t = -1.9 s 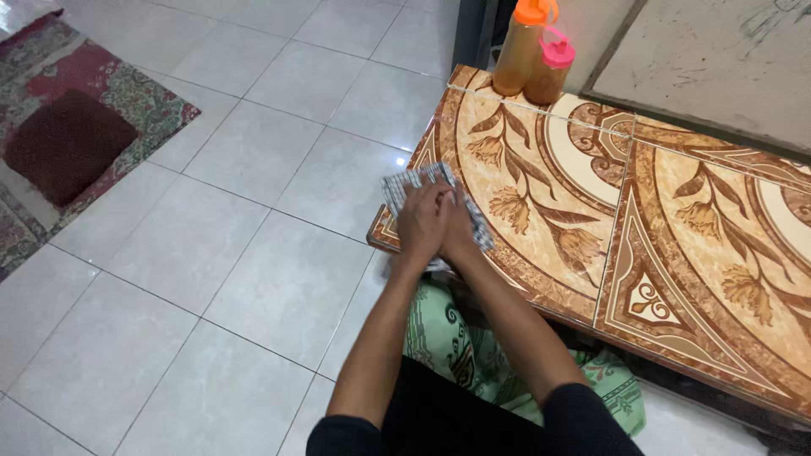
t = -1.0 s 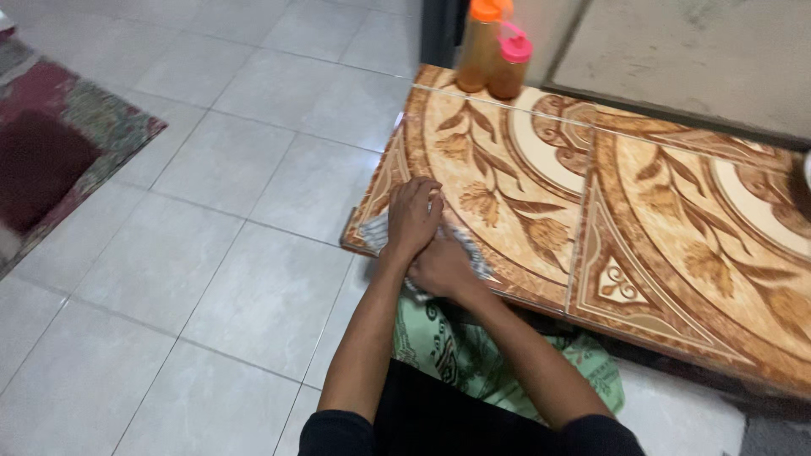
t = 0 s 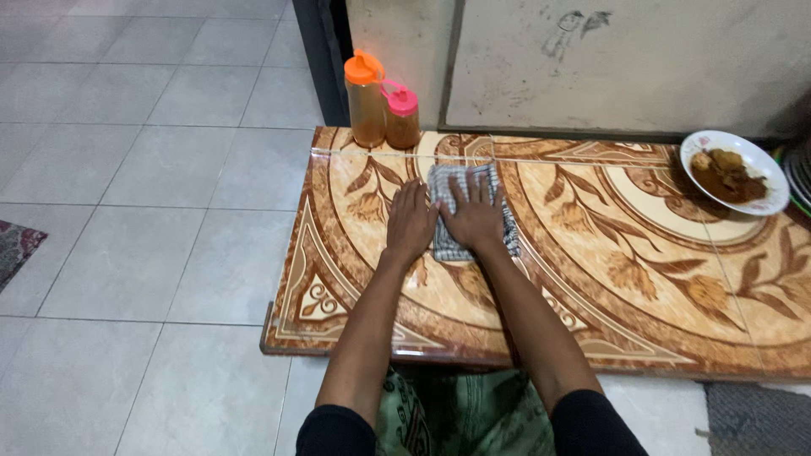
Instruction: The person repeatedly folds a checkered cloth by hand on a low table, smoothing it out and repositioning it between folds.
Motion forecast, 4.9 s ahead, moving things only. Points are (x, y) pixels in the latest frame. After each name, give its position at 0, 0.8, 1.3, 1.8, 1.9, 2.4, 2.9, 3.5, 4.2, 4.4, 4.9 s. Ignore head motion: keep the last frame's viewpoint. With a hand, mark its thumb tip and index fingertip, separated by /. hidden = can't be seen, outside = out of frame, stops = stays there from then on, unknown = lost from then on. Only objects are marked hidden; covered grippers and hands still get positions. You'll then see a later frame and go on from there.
checkered cloth: (471, 210) (461, 166) (458, 168) (415, 185) (404, 177) (403, 187) (384, 173) (472, 195) (491, 169) (486, 171) (478, 263)
left hand: (437, 203)/(422, 183) (436, 194)/(422, 176) (437, 194)/(418, 176) (444, 192)/(412, 166) (439, 188)/(407, 164) (388, 170)/(369, 159) (398, 175)/(379, 164) (456, 205)/(436, 178) (452, 201)/(431, 178) (449, 197)/(428, 176) (435, 187)/(421, 173)
right hand: (437, 206)/(449, 178) (436, 154)/(438, 132) (432, 159)/(434, 138) (401, 208)/(389, 174) (385, 197)/(373, 165) (384, 213)/(374, 170) (367, 191)/(358, 162) (443, 192)/(456, 162) (458, 164)/(470, 135) (454, 166)/(466, 137) (445, 269)/(440, 230)

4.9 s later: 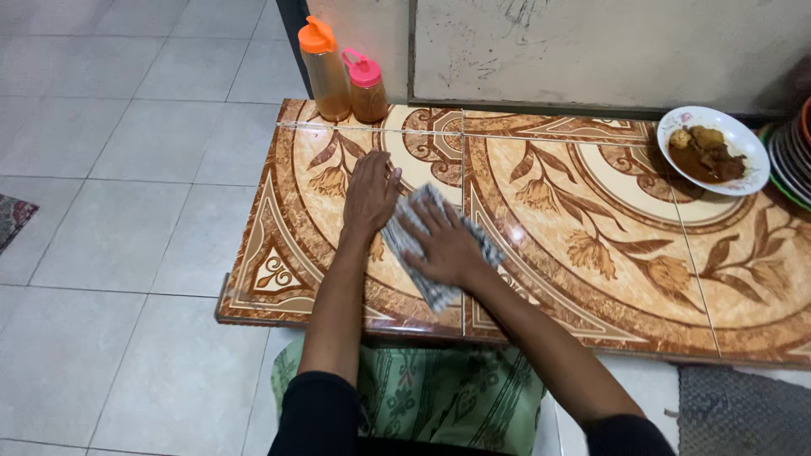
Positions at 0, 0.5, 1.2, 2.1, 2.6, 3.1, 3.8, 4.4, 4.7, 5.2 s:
checkered cloth: (437, 246) (440, 259) (364, 315) (291, 305) (338, 313) (389, 302) (466, 311) (612, 328) (594, 325) (650, 335)
left hand: (396, 168)/(385, 153) (402, 217)/(399, 194) (344, 252)/(342, 234) (310, 259)/(306, 240) (336, 267)/(337, 249) (359, 281)/(358, 264) (436, 297)/(430, 271) (499, 309)/(498, 278) (570, 321)/(575, 294) (574, 318)/(570, 290)
right hand: (401, 251)/(401, 212) (397, 252)/(409, 213) (319, 346)/(330, 299) (264, 336)/(248, 292) (305, 334)/(307, 288) (347, 323)/(352, 281) (401, 343)/(425, 281) (579, 305)/(609, 284) (576, 320)/(595, 296) (622, 318)/(649, 298)

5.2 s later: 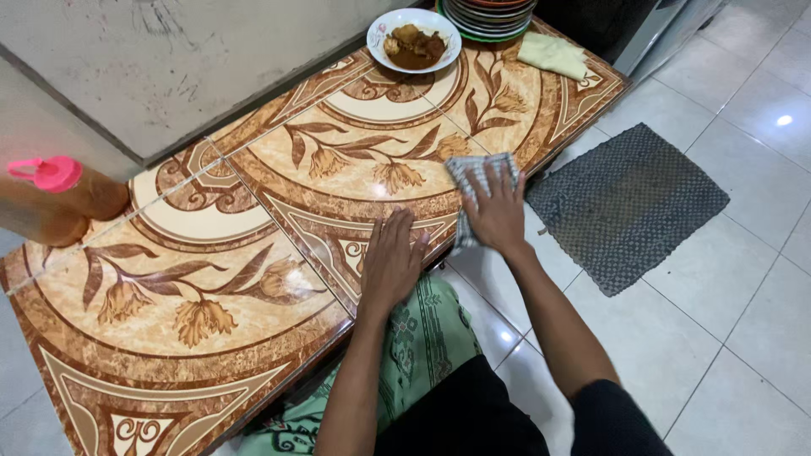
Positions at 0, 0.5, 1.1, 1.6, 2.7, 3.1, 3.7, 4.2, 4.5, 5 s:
checkered cloth: (483, 196) (467, 213) (491, 193) (512, 162) (589, 95) (594, 94) (586, 102) (577, 98) (557, 112) (572, 85)
left hand: (423, 233)/(409, 214) (425, 235)/(412, 215) (420, 235)/(410, 218) (486, 212)/(473, 190) (558, 131)/(542, 112) (560, 125)/(544, 110) (565, 131)/(547, 110) (563, 141)/(542, 114) (569, 138)/(538, 99) (578, 112)/(561, 84)
right hand: (459, 201)/(463, 172) (449, 211)/(457, 182) (466, 197)/(474, 173) (497, 158)/(511, 135) (575, 93)/(593, 71) (578, 88)/(600, 71) (568, 93)/(593, 75) (560, 104)/(574, 78) (538, 137)/(545, 105) (561, 98)/(568, 72)

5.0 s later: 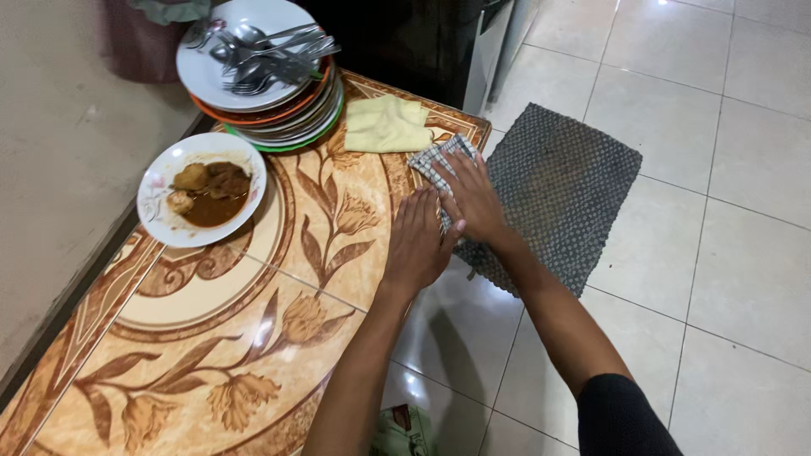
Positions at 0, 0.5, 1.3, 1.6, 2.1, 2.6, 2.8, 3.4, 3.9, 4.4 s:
checkered cloth: (446, 175) (459, 150) (463, 158) (449, 192) (421, 270) (374, 438) outside outside outside outside
left hand: (463, 223)/(432, 189) (470, 222)/(428, 181) (472, 231)/(430, 187) (467, 218)/(429, 183) (435, 289)/(392, 256) outside/(325, 440) outside outside outside outside
right hand: (441, 193)/(436, 162) (451, 159)/(444, 129) (452, 177)/(443, 148) (434, 218)/(436, 186) (391, 326)/(391, 275) outside/(330, 453) outside outside outside outside

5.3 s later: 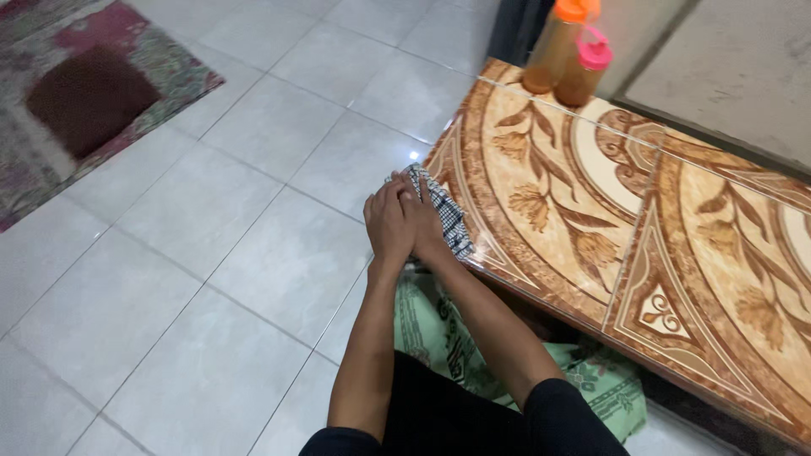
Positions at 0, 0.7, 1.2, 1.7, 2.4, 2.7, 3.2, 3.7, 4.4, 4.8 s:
checkered cloth: (433, 213) (380, 214) (411, 212) (450, 169) (492, 111) (497, 103) (513, 152) (560, 181) (593, 174) (590, 183)
short squeeze bottle with pink cap: (583, 73) (583, 73) (583, 73) (583, 73) (583, 73) (583, 73) (583, 73) (583, 73) (585, 78) (606, 96)
left hand: (407, 196)/(403, 185) (352, 191)/(355, 185) (344, 200)/(348, 194) (436, 178)/(429, 166) (489, 113)/(464, 87) (485, 115)/(465, 92) (489, 125)/(481, 105) (558, 128)/(558, 112) (603, 97)/(585, 53) (617, 111)/(610, 71)
right hand: (392, 212)/(388, 179) (395, 187)/(390, 186) (380, 201)/(391, 204) (419, 170)/(427, 145) (470, 98)/(492, 80) (472, 91)/(495, 74) (490, 133)/(516, 113) (544, 157)/(567, 143) (561, 150)/(592, 130) (565, 165)/(586, 147)

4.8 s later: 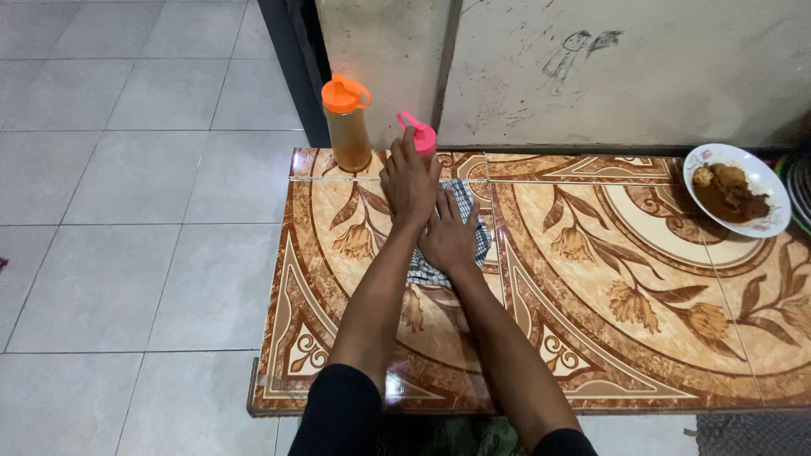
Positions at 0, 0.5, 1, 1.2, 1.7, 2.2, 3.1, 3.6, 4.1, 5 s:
checkered cloth: (450, 233) (475, 289) (448, 333) (419, 391) (471, 388) (436, 455) (418, 447) (459, 386) (467, 369) (452, 408)
short squeeze bottle with pink cap: (421, 152) (416, 258) (423, 361) (401, 356) (442, 404) (410, 384) (410, 362) (441, 379) (441, 405) (431, 378)
left hand: (438, 161)/(411, 128) (418, 251)/(402, 234) (436, 375)/(423, 329) (408, 363)/(406, 327) (418, 409)/(428, 340) (420, 416)/(397, 349) (415, 383)/(412, 348) (422, 377)/(435, 349) (424, 408)/(435, 359) (413, 385)/(412, 337)
right hand: (419, 227)/(430, 197) (490, 273)/(476, 277) (456, 299)/(440, 292) (442, 388)/(435, 349) (484, 374)/(472, 330) outside/(452, 437) outside/(436, 399) (475, 367)/(452, 337) (476, 347)/(451, 331) (475, 412)/(461, 366)

